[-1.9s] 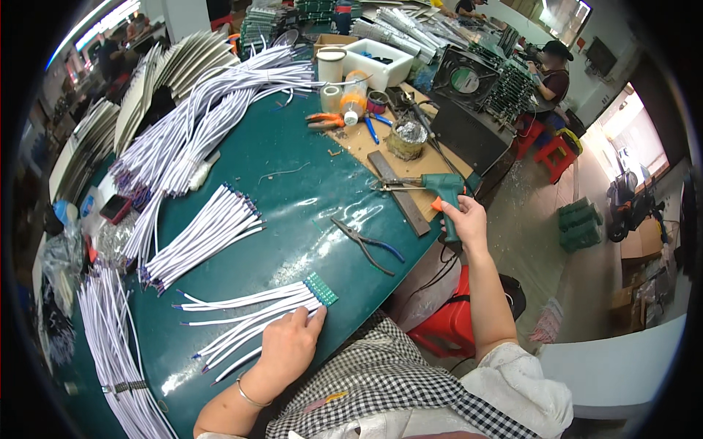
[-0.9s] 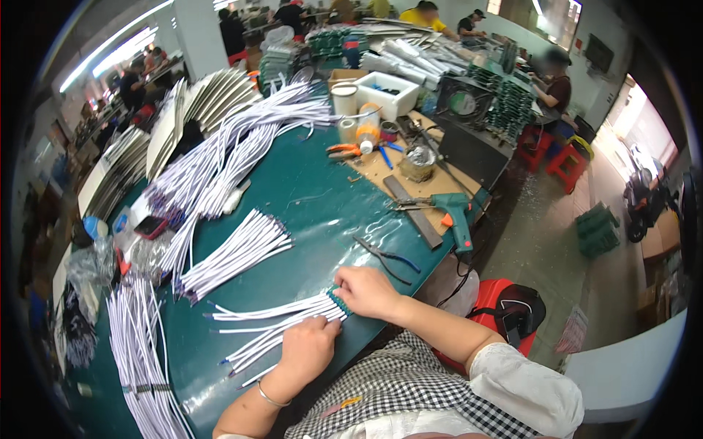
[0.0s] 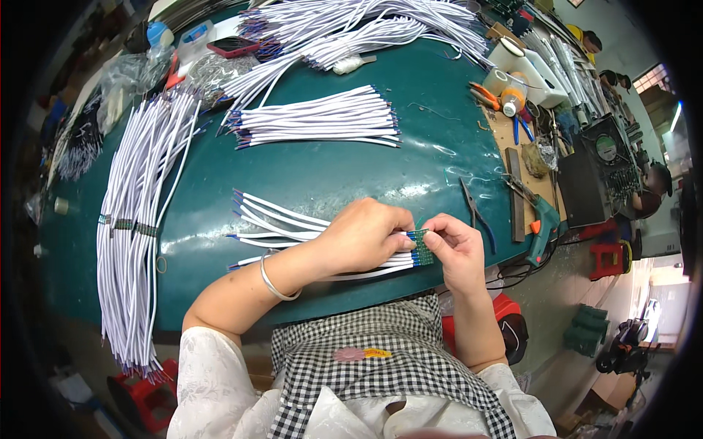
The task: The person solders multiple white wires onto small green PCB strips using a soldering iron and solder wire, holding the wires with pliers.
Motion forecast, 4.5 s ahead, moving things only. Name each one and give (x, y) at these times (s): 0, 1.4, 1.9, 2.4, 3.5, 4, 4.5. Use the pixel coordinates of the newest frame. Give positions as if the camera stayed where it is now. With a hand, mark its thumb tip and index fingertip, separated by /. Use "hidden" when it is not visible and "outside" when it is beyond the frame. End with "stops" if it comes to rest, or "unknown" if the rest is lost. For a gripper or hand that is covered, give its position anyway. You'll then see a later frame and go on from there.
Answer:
green PCB strip with attached white wires: (330, 244) (356, 245) (520, 293) (407, 245) (431, 241) (432, 238) (434, 244)
small bare green PCB strip: (428, 246) (435, 163) stops
white wire with blue tips: hidden hidden hidden hidden (319, 140) (298, 212) (280, 231)
left hand: (412, 242)/(408, 231) (410, 275)/(421, 257) (434, 319)/(467, 278) (299, 148)/(301, 127) (387, 140)/(380, 133) (350, 221)/(355, 211) (354, 239)/(361, 230)
right hand: (425, 235)/(424, 233) (391, 300)/(383, 218) (475, 271)/(457, 260) (413, 258)/(409, 215) (400, 270)/(412, 240) (375, 285)/(384, 243) (405, 267)/(406, 246)

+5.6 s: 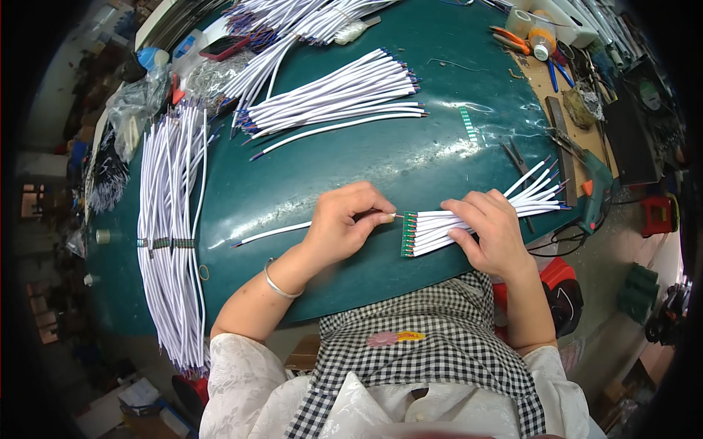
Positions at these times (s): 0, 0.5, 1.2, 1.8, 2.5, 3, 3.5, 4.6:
green PCB strip with attached white wires: (475, 219) (476, 221) (466, 202) stops
white wire with blue tips: (309, 224) (314, 218) (309, 247) (314, 252) (317, 252) (313, 253) (311, 254) (305, 254)
left hand: (386, 216)/(388, 210) (385, 220)/(394, 219) (384, 223)/(389, 213) (383, 220)/(389, 213) (386, 222)/(394, 214) (384, 221)/(392, 214) (383, 224)/(390, 217) (376, 227)/(381, 223)
right hand: (455, 231)/(451, 207) (452, 231)/(449, 211) (431, 223)/(424, 203) stops

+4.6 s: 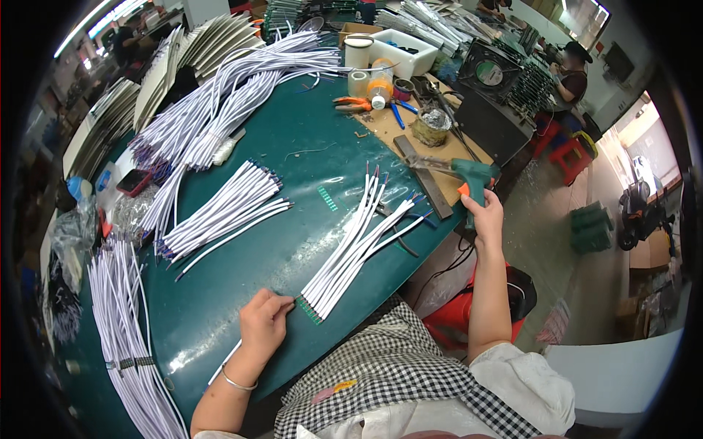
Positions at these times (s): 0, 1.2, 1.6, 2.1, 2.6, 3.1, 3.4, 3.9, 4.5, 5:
green soldering gun: (472, 176) (339, 249) (341, 250) (343, 247) (415, 289) (416, 301) (420, 301) (424, 302) (522, 215) (453, 190)
white wire with blue tips: (241, 344) (254, 339) (255, 341) (260, 340) (259, 338) stops
left hand: (289, 305)/(290, 301) (299, 302)/(301, 296) (295, 304)/(301, 294) (300, 300)/(301, 292) stops
right hand: (464, 193)/(472, 188) (346, 298)/(344, 258) (346, 300)/(342, 259) (347, 299)/(345, 259) (413, 334)/(406, 295) (413, 333)/(411, 321) (414, 334)/(413, 324) (416, 333)/(414, 321) (499, 248)/(508, 205) (453, 218)/(441, 185)

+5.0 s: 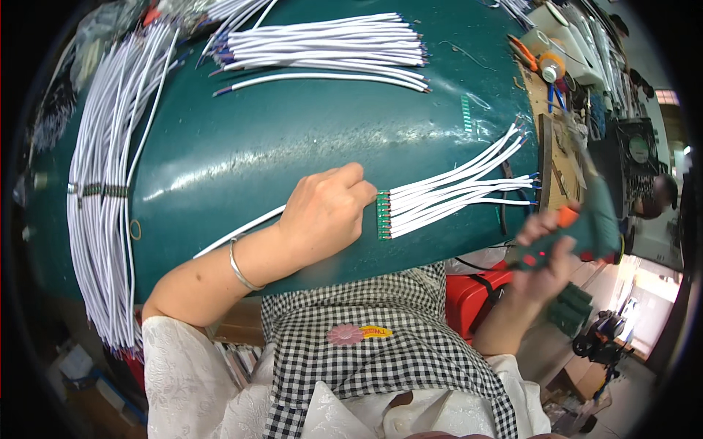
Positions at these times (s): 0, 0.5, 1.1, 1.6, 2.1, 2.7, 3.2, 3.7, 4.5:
green soldering gun: (591, 219) (529, 197) (496, 190) (405, 159) (416, 157) (412, 159) (419, 162) (424, 162) (494, 199)
white wire with blue tips: (280, 211) (278, 196) stops
white wire with blue tips: (321, 75) (321, 75) (258, 187) (261, 206) (267, 211) (264, 210) (269, 211) (274, 210) (277, 211)
left hand: (365, 199)/(367, 193) (392, 147)/(388, 137) (371, 187)/(375, 176) (353, 211)/(359, 207) (355, 208)/(361, 203) (350, 206)/(355, 203) (359, 211)/(363, 206) (364, 205)/(376, 195) (370, 206)/(377, 202)
right hand: (570, 238)/(569, 198) (477, 221)/(501, 179) (442, 219)/(471, 179) (413, 199)/(420, 148) (411, 203)/(425, 147) (406, 204)/(425, 150) (409, 209)/(427, 153) (403, 205)/(429, 152) (443, 238)/(464, 186)

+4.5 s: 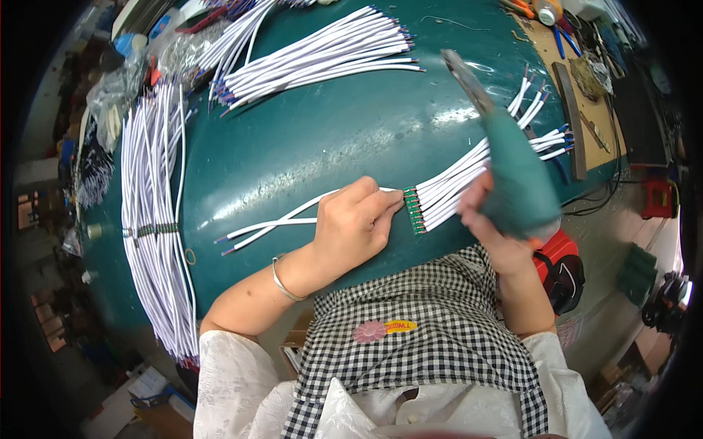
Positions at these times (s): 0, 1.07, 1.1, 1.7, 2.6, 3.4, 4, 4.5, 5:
green soldering gun: (516, 170) (531, 272) (531, 272) (550, 268) (574, 227) (431, 158) (409, 145) (420, 142) (417, 141)
green PCB strip with attached white wires: (475, 176) (475, 176) (475, 176) (475, 176) (475, 176) (485, 166) stops
white wire with blue tips: hidden (318, 79) (318, 79) (318, 79) (318, 79) (319, 236) (314, 230) stops
left hand: (394, 201)/(398, 196) (394, 206)/(402, 200) (394, 206)/(403, 200) (395, 206)/(403, 199) (410, 71)/(405, 66) (391, 221)/(390, 212) (384, 225)/(390, 210) (388, 221)/(394, 211) (398, 217)/(400, 210)
right hand: (467, 222)/(483, 163) (496, 306)/(503, 279) (495, 306)/(503, 277) (513, 308)/(528, 260) (529, 270)/(542, 210) (441, 200)/(440, 147) (425, 192)/(422, 130) (426, 195)/(430, 133) (423, 191)/(430, 130)

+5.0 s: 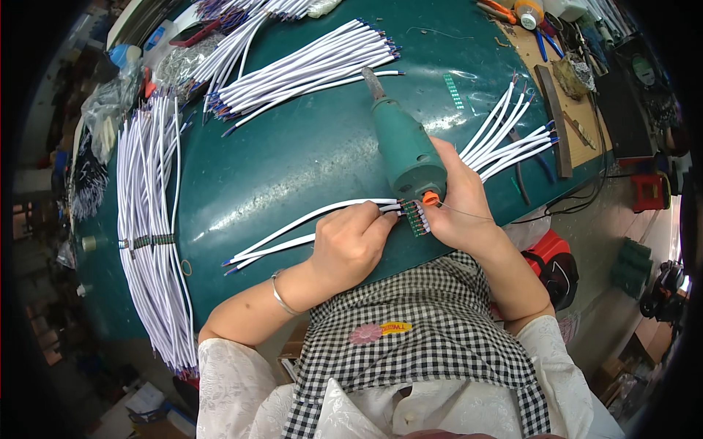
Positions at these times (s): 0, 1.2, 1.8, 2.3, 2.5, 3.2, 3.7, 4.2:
green soldering gun: (405, 149) (435, 147) (543, 245) (530, 260) (530, 260) (539, 264) (552, 223) (512, 154)
left hand: (390, 223)/(392, 216) (393, 219)/(397, 207) (394, 207)/(397, 199) (395, 208)/(400, 199) (395, 208)/(400, 199) (398, 209)/(402, 199) (395, 208)/(400, 199) (397, 221)/(393, 209)
right hand: (413, 197)/(417, 138) (417, 194)/(423, 157) (510, 290)/(513, 239) (498, 295)/(502, 275) (497, 294)/(502, 276) (504, 299)/(507, 268) (500, 267)/(516, 206) (469, 185)/(482, 153)

